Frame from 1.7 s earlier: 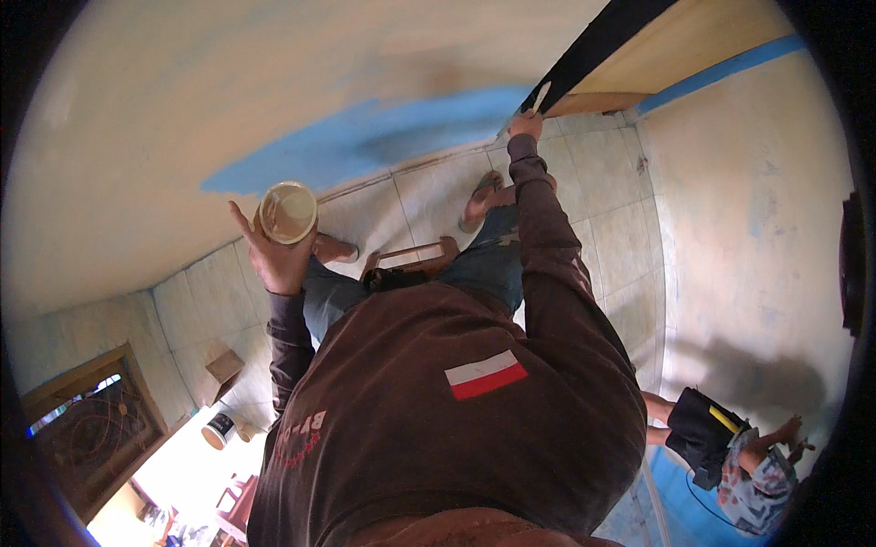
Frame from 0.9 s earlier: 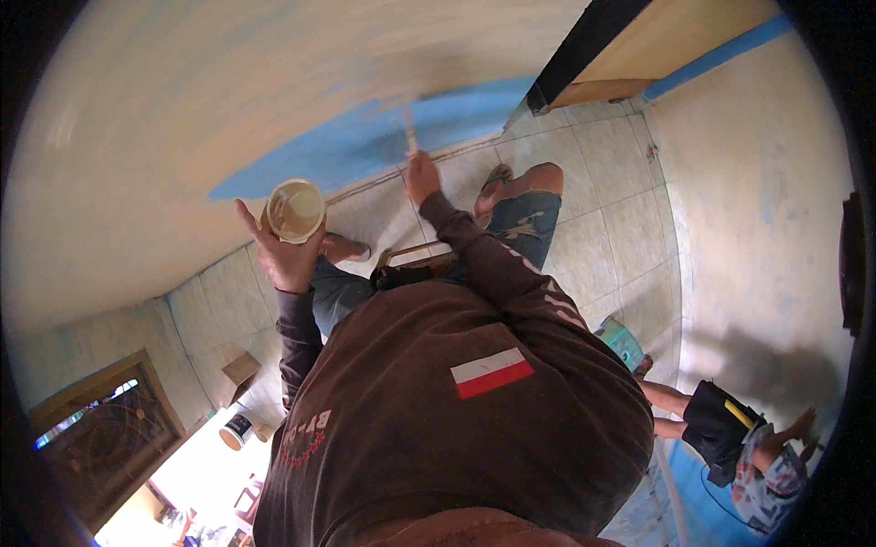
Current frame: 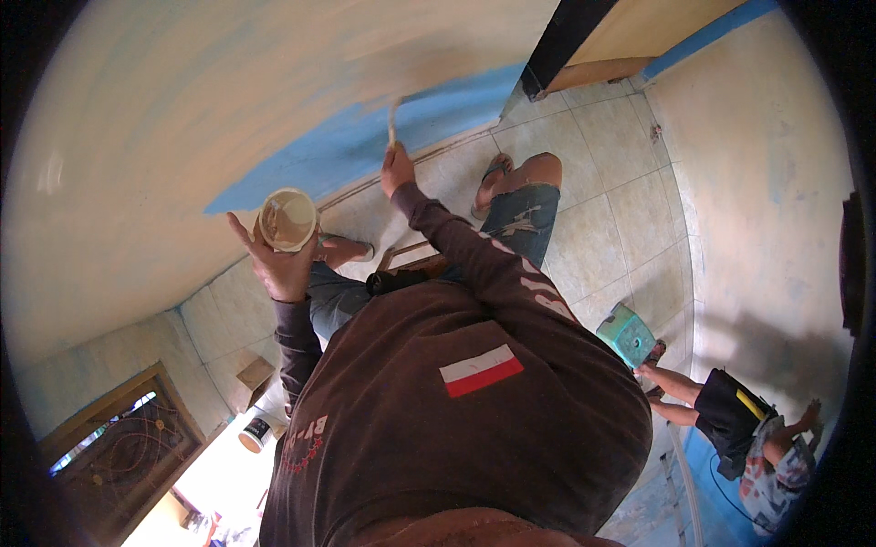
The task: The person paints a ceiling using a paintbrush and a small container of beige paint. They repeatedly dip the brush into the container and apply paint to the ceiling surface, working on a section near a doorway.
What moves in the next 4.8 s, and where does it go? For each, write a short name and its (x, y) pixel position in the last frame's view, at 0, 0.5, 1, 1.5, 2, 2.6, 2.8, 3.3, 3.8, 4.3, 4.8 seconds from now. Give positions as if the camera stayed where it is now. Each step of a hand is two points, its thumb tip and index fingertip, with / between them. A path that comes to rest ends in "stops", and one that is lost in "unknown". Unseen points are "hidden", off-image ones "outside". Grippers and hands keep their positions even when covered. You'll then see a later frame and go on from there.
paintbrush with orange-tipped handle: (393, 130) (510, 95) (403, 124) (461, 97) (363, 147) (422, 94) (426, 102) (373, 112) (437, 96) (360, 129) (444, 92)
left hand: (318, 227)/(226, 215) (319, 231)/(230, 219) (322, 229)/(233, 217) (330, 223)/(244, 212) (325, 232)/(241, 226) (323, 232)/(238, 225) stops
right hand: (391, 147)/(392, 147) (493, 109)/(492, 114) (404, 144)/(404, 144) (471, 107)/(467, 109) (385, 157)/(385, 159) (437, 105)/(441, 106) (442, 116)/(444, 116) (393, 115)/(399, 116) (455, 110)/(459, 111) (382, 133)/(387, 131) (460, 102)/(464, 103)

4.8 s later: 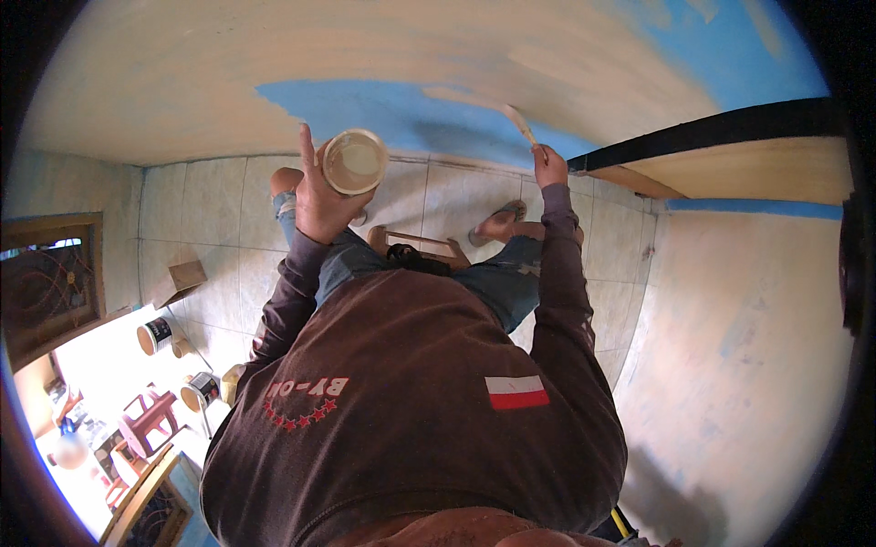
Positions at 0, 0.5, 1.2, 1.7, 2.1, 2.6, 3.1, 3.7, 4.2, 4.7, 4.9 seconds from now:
small round paint container: (353, 161) (353, 162) (352, 162) (369, 167) (382, 177) (392, 186) (395, 189) (383, 180) (370, 177) (352, 186) (353, 184)
paintbrush with orange-tipped handle: (523, 129) (412, 123) (500, 117) (496, 139) (440, 170) (411, 169) (406, 168) (431, 170) (423, 175) (400, 185) (396, 184)
left hand: (373, 183)/(299, 127) (370, 183)/(296, 129) (370, 184)/(296, 129) (384, 190)/(316, 129) (402, 201)/(339, 132) (408, 211)/(352, 137) (406, 217)/(356, 142) (405, 203)/(341, 137) (390, 195)/(325, 139) (371, 202)/(307, 155) (373, 202)/(306, 156)
right hand: (532, 146)/(532, 147) (429, 140)/(432, 132) (512, 136)/(514, 127) (519, 163)/(519, 156) (462, 170)/(471, 158) (405, 170)/(418, 159) (401, 163)/(411, 156) (445, 160)/(451, 161) (450, 169)/(450, 173) (428, 192)/(425, 186) (427, 191)/(422, 186)

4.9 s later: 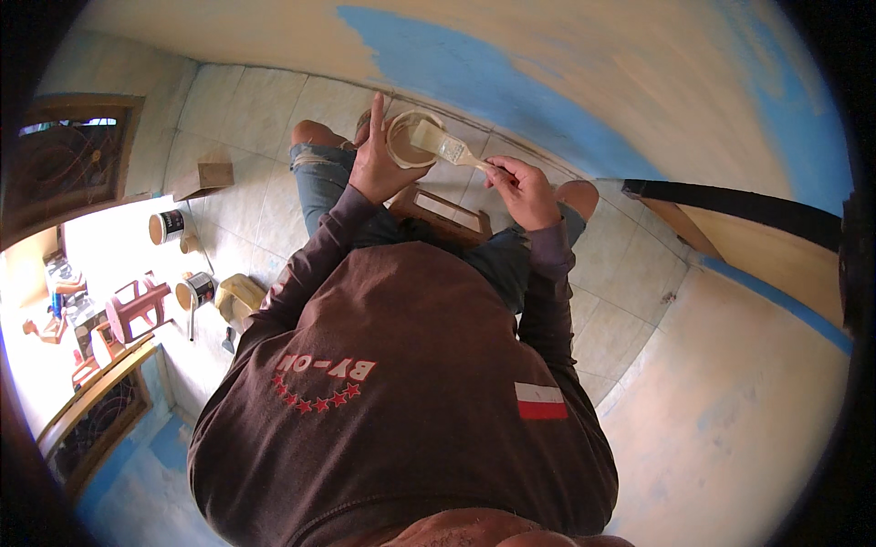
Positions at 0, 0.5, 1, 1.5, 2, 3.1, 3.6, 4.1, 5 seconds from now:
small round paint container: (415, 138) (406, 141) (417, 135) (416, 131) (421, 130) (420, 126) (380, 100) (344, 83) (345, 81)
paintbrush with orange-tipped handle: (458, 152) (447, 151) (460, 153) (464, 150) (462, 152) (468, 148) (434, 88) (375, 29) (434, 41)
left hand: (429, 163)/(373, 95) (421, 164)/(367, 98) (431, 160)/(380, 87) (431, 157)/(380, 84) (435, 157)/(383, 82) (436, 152)/(382, 78) (399, 121)/(335, 67) (366, 96)/(302, 69) (364, 98)/(304, 65)
right hand: (488, 170)/(485, 163) (480, 173)/(480, 161) (488, 180)/(493, 165) (491, 180)/(496, 166) (490, 180)/(495, 168) (493, 181)/(498, 169) (458, 121)/(457, 112) (396, 45)/(396, 35) (447, 68)/(446, 54)

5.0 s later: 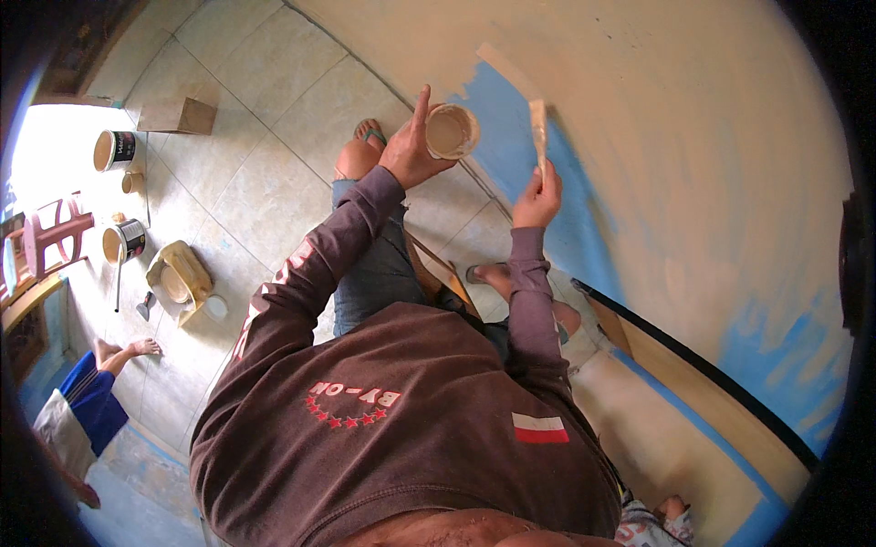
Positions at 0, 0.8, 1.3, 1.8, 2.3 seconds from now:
paintbrush with orange-tipped handle: (539, 138) (552, 163) (509, 104) (570, 191) (537, 142)
right hand: (536, 170)/(542, 157) (550, 191)/(556, 181) (517, 141)/(521, 129) (568, 220)/(574, 211) (538, 176)/(544, 166)

